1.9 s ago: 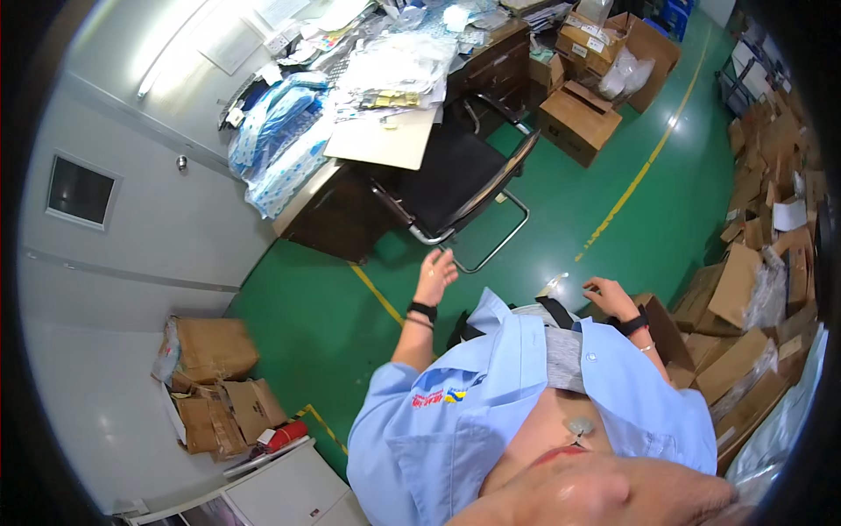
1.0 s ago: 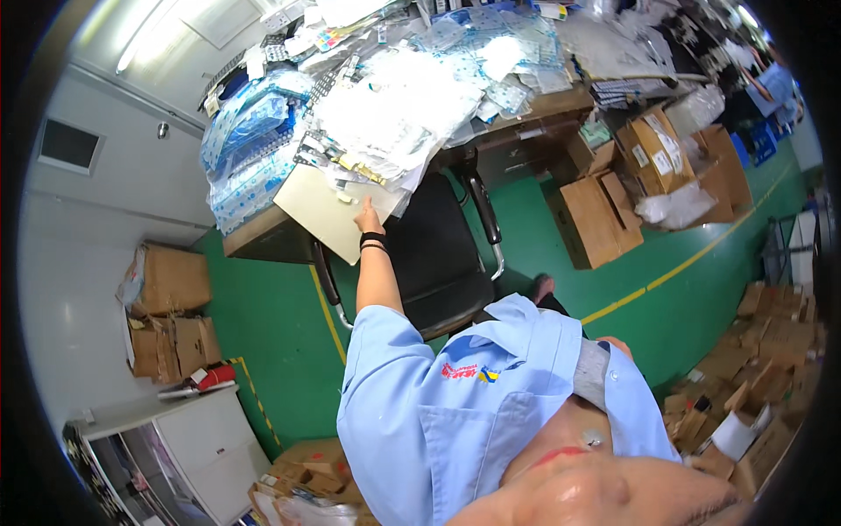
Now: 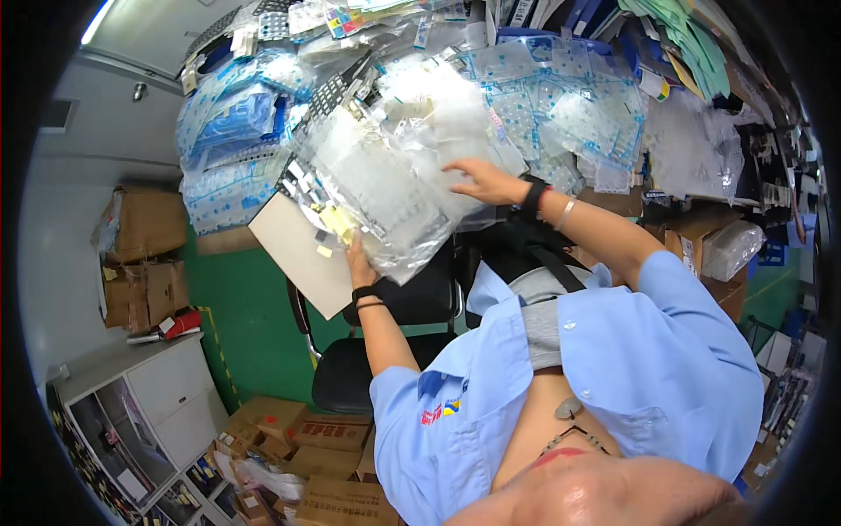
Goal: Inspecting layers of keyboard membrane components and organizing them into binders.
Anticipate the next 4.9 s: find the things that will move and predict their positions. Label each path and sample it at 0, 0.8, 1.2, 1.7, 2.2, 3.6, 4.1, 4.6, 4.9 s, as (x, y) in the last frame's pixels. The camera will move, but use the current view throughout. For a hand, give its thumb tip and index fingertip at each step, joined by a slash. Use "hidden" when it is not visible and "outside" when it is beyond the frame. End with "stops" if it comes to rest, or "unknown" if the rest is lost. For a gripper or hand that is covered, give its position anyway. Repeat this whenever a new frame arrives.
beige ring binder with clear plastic sleeves: (364, 197) (389, 173) (399, 163) (409, 150) (405, 142) stops
left hand: (356, 230)/(361, 225) (499, 133)/(471, 137) (459, 158)/(439, 130) (503, 140)/(479, 106) (487, 145)/(459, 112) (472, 144)/(467, 116) (470, 150)/(472, 127) (490, 134)/(464, 131) (479, 138)/(466, 132)
right hand: (453, 191)/(445, 170) (490, 93)/(469, 114) (515, 102)/(506, 107) (514, 115)/(507, 116) (530, 127)/(522, 119) (503, 169)/(493, 152) (510, 167)/(502, 164) (508, 161)/(500, 153) (509, 163)/(500, 154)

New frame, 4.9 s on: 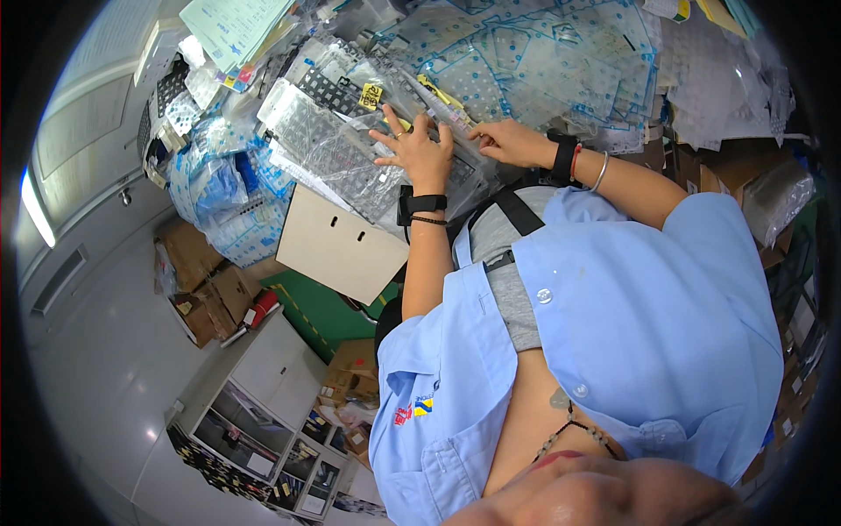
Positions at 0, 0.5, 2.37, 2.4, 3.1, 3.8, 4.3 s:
beige ring binder with clear plastic sleeves: (360, 178) (359, 178) (364, 170) (364, 170) (351, 178) (332, 221) (332, 224)
left hand: (443, 126)/(428, 122) (432, 134)/(428, 130) (422, 139)/(422, 130) (422, 139)/(423, 132) (422, 139)/(412, 140) (329, 252)/(318, 245) (453, 184)/(423, 161)
right hand: (484, 149)/(473, 137) (485, 140)/(477, 131) (472, 151)/(454, 127) (472, 151)/(453, 126) (444, 142)/(444, 134) (443, 128)/(443, 124) (360, 95)/(345, 87)

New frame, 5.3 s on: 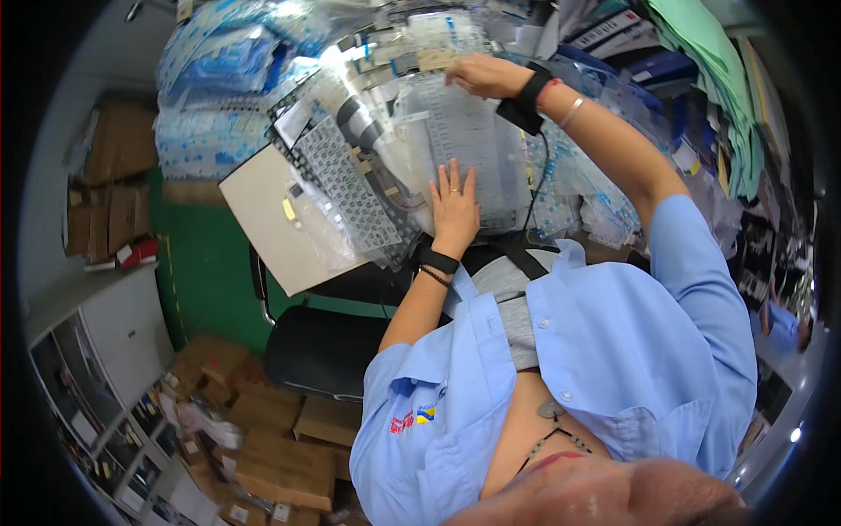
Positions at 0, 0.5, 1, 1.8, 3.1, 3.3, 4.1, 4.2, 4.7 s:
beige ring binder with clear plastic sleeves: (381, 171) (392, 161) (421, 173) stops
translucent keyboard membrane sheet with red and green writing: (468, 145) (465, 162) (570, 117) (559, 173) (560, 240) (550, 245) (558, 254) stops
left hand: (477, 207)/(472, 170) (465, 212)/(468, 171) (507, 211)/(494, 172) (566, 176)/(566, 178) (505, 255)/(508, 249) (501, 269)/(503, 264) (513, 278)/(514, 276) stops
right hand: (459, 84)/(450, 83) (450, 81)/(451, 83) (592, 176)/(587, 165) (652, 177)/(651, 169) (624, 236)/(614, 217) (622, 237)/(613, 221) (633, 239)/(622, 230) stops

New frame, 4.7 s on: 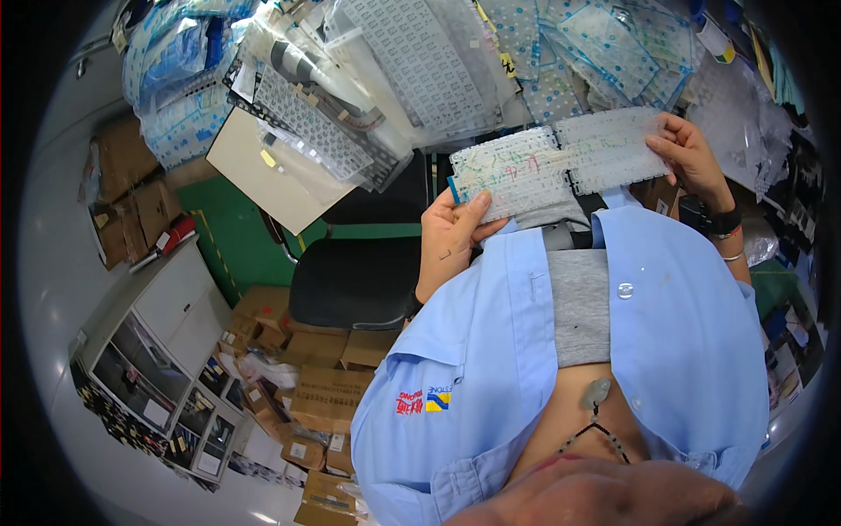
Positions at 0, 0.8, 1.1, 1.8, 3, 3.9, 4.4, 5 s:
translucent keyboard membrane sheet with red and green writing: (559, 159) (565, 157) (566, 155) (566, 152) (556, 132) (544, 151) stops
left hand: (485, 194)/(490, 181) (490, 191)/(491, 173) (491, 191)/(491, 172) (491, 189)/(492, 172) (464, 159)/(472, 146) (450, 176)/(459, 171) (442, 175)/(452, 171) (440, 171)/(450, 169)
right hand: (653, 139)/(642, 126) (658, 137)/(643, 122) (659, 134)/(643, 119) (660, 133)/(644, 120) (656, 117)/(639, 102) (651, 137)/(632, 125) (657, 130)/(631, 125) (654, 142)/(633, 127)

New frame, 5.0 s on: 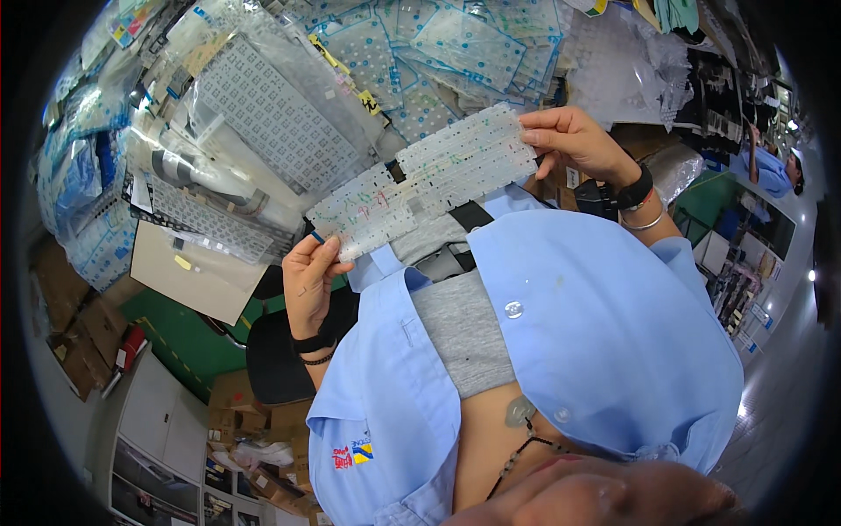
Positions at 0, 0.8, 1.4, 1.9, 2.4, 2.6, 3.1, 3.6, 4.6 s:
translucent keyboard membrane sheet with red and green writing: (420, 180) (422, 189) (422, 190) (426, 184) (434, 166) (434, 159) (437, 150) (448, 123) (453, 118)
left hand: (330, 237)/(340, 230) (332, 243)/(340, 232) (334, 243)/(340, 226) (337, 234)/(326, 208) (339, 209)/(328, 186) (338, 198)/(329, 172) (336, 183)/(329, 156) (345, 149)/(351, 129) (325, 138)/(351, 138)
right hand: (530, 133)/(506, 124) (530, 149)/(505, 117) (533, 148)/(510, 117) (542, 142)/(519, 111) (550, 132)/(530, 106) (555, 131)/(535, 105) (561, 130)/(544, 113) (573, 112)/(558, 103) (577, 108)/(563, 98)

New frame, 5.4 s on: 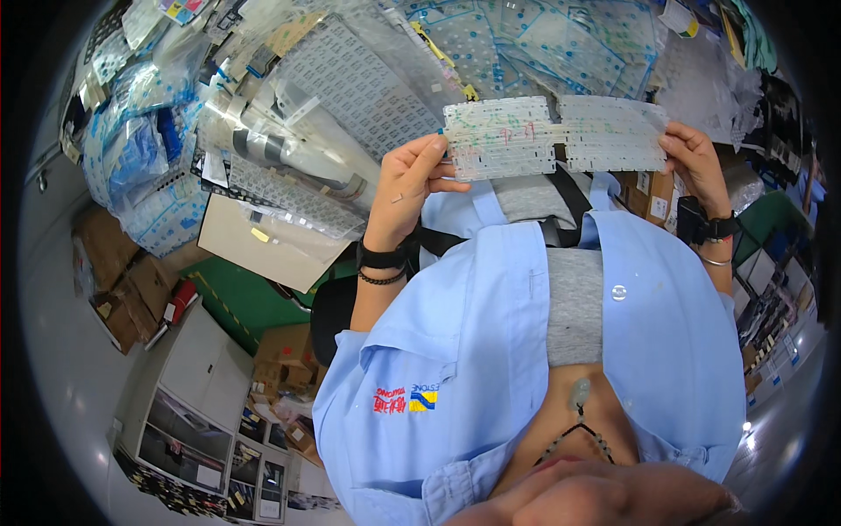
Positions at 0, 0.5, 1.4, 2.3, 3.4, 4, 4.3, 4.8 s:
translucent keyboard membrane sheet with red and green writing: (555, 135) (545, 138) (533, 132) (530, 133) (535, 157) (524, 162) (522, 151) (520, 149)
left hand: (439, 141)/(460, 140) (438, 151)/(451, 152) (410, 153)/(424, 154) (411, 155)/(425, 152) (427, 164)/(440, 149) (409, 167)/(423, 154) (405, 164)/(418, 151) (403, 163)/(417, 150)
right hand: (666, 139)/(654, 124) (659, 139)/(644, 123) (655, 124)/(627, 116) (645, 132)/(623, 119) (642, 165)/(628, 158) (656, 132)/(616, 122) (653, 129)/(610, 123) (650, 126)/(607, 123)

